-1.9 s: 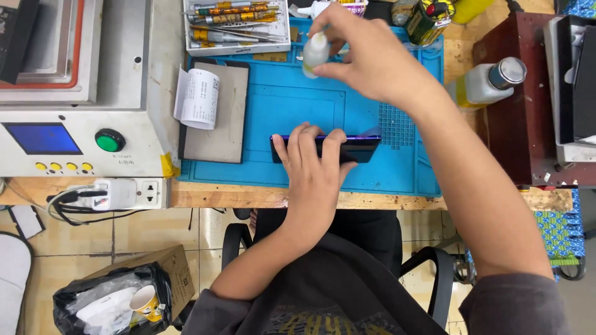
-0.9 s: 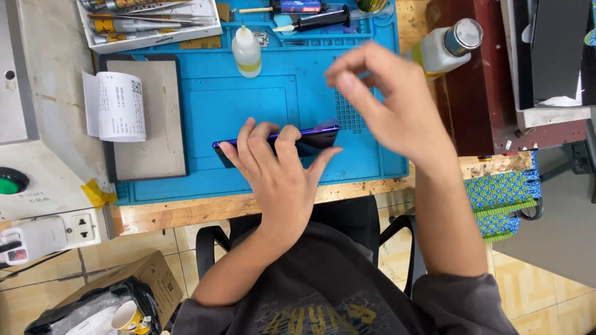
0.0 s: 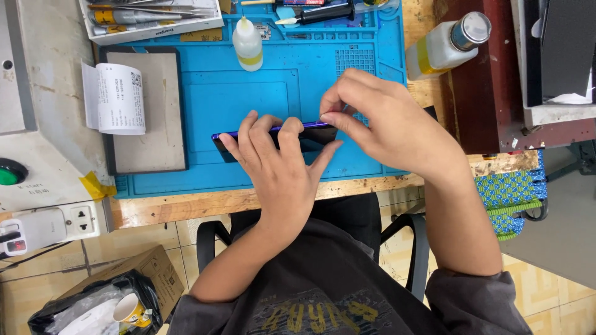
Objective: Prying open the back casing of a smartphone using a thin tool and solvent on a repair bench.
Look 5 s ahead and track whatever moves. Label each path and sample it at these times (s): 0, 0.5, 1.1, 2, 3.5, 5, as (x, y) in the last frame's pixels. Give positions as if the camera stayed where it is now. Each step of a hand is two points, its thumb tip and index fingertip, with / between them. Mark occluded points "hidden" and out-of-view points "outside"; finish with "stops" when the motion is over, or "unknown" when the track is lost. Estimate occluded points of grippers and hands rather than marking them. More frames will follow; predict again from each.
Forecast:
right hand: (326, 117)/(330, 118) (319, 124)/(321, 126) (332, 119)/(336, 120) (342, 118)/(344, 122) (342, 123)/(347, 121) (342, 125)/(347, 126)

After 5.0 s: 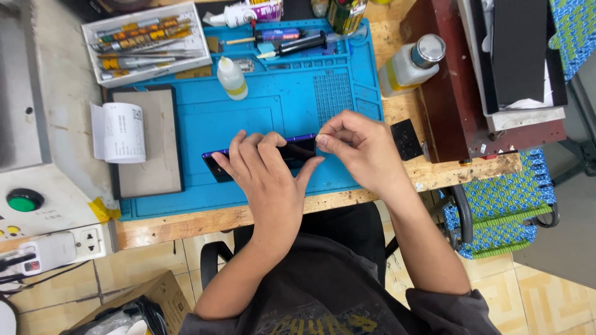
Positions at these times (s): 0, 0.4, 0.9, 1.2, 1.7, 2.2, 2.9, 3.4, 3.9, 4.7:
small needle-tip solvent bottle: (232, 80) (232, 80) (232, 80) (232, 80) (315, 70) (360, 173) (366, 168) (272, 77) stops
left hand: (322, 156)/(280, 145) (321, 159)/(281, 142) (328, 165)/(284, 151) (318, 165)/(283, 155) (323, 160)/(288, 147) (322, 159)/(293, 144) (322, 159)/(291, 144) (319, 167)/(288, 153) (317, 171)/(289, 146) (320, 167)/(294, 146)
right hand: (317, 139)/(322, 140) (328, 152)/(324, 124) outside (249, 109)/(250, 51) (295, 93)/(313, 63) (348, 180)/(347, 147) (352, 177)/(353, 144) (264, 90)/(268, 68) (336, 116)/(335, 101) (326, 146)/(330, 155)

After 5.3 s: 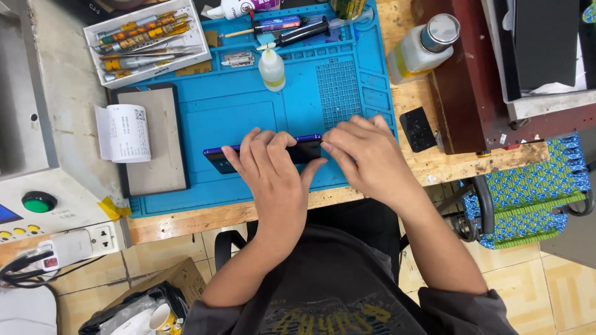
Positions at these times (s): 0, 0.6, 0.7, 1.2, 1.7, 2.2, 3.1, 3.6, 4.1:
left hand: (321, 162)/(292, 141) (321, 163)/(292, 141) (321, 163)/(292, 142) (325, 158)/(290, 145) (323, 159)/(290, 145) (323, 157)/(288, 144) (312, 167)/(290, 140) (312, 170)/(289, 135) (296, 173)/(291, 133)
right hand: (325, 144)/(329, 155) (327, 146)/(332, 158) (325, 147)/(332, 158) (326, 148)/(329, 155) (326, 146)/(330, 155) (324, 147)/(329, 155) (325, 157)/(326, 164) (326, 157)/(328, 165) (323, 159)/(321, 164)

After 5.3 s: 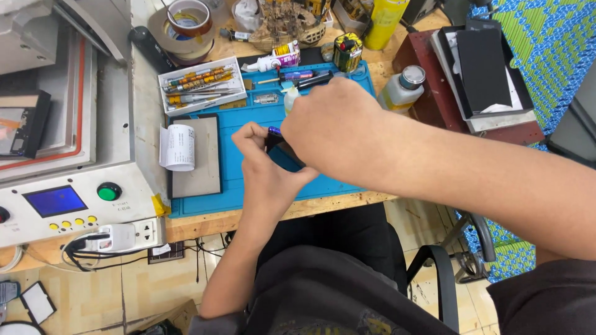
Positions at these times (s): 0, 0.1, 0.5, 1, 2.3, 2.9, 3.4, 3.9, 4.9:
blue-purple smartphone: (284, 149) (284, 148) (285, 148) (289, 149) (301, 143) (297, 139) (282, 139) (264, 140) (260, 137)
left hand: (321, 161)/(268, 137) (317, 160)/(267, 137) (317, 157)/(270, 135) (310, 153)/(285, 135) (312, 148)/(305, 136) (308, 146)/(302, 130) (296, 141)/(283, 126) (282, 138)/(264, 127) (280, 135)/(272, 122)
right hand: (325, 134)/(328, 152) (332, 132)/(330, 151) (336, 127)/(328, 144) (338, 126)/(331, 142) (321, 133)/(322, 137) (323, 131)/(339, 139) (305, 133)/(322, 138) (287, 131)/(292, 136) (284, 125)/(293, 136)

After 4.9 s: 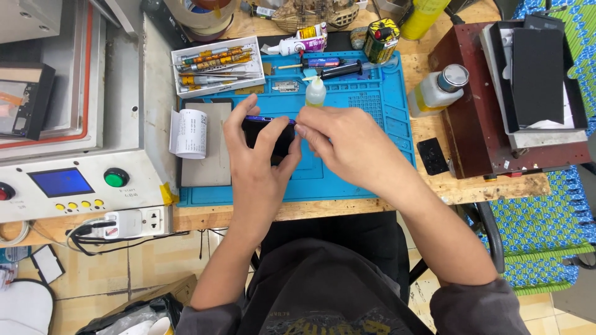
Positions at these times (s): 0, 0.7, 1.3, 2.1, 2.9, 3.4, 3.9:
blue-purple smartphone: (271, 138) (269, 137) (267, 139) (268, 139) (271, 145) (273, 147) (274, 151)
small needle-tip solvent bottle: (315, 93) (315, 93) (361, 114) (334, 162) (350, 97) (347, 92) (347, 92)
thin translucent plastic pry card: hidden (300, 118) (298, 123) (298, 127) (300, 139) (302, 140) hidden
left hand: (293, 137)/(286, 123) (289, 131)/(275, 111) (289, 137)/(269, 119) (289, 138)/(270, 122) (293, 144)/(273, 131) (292, 146)/(272, 135) (289, 154)/(269, 139)
right hand: (299, 129)/(307, 140) (351, 75)/(344, 79) (342, 127)/(358, 100) (318, 172)/(321, 134) (342, 109)/(353, 86) (324, 136)/(325, 130) (293, 141)/(289, 144)

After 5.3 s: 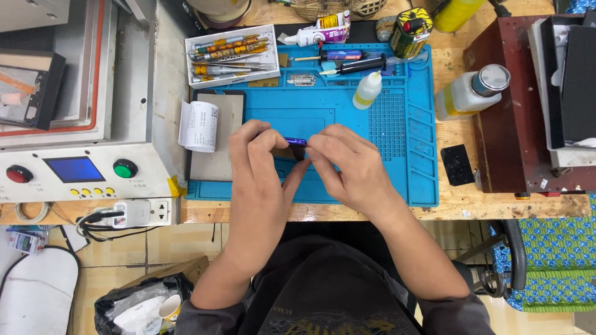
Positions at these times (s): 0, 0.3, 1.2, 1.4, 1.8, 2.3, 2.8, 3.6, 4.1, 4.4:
blue-purple smartphone: (287, 154) (284, 152) (284, 150) (283, 150) (282, 148) (285, 147) (286, 149) (291, 148) (297, 144) (290, 139)
left hand: (301, 163)/(283, 145) (298, 162)/(279, 140) (294, 156)/(280, 144) (292, 155)/(277, 143) (295, 155)/(275, 141) (296, 155)/(278, 140) (297, 157)/(279, 141) (311, 158)/(284, 138) (322, 127)/(281, 131) (311, 123)/(275, 132)
right hand: (306, 148)/(298, 149) (309, 143)/(302, 145) (310, 148)/(307, 142) (307, 149)/(305, 148) (307, 151)/(306, 150) (309, 151)/(307, 153) (310, 155)/(310, 156) (312, 161)/(313, 159) (314, 151)/(316, 158) (315, 149)/(318, 159)

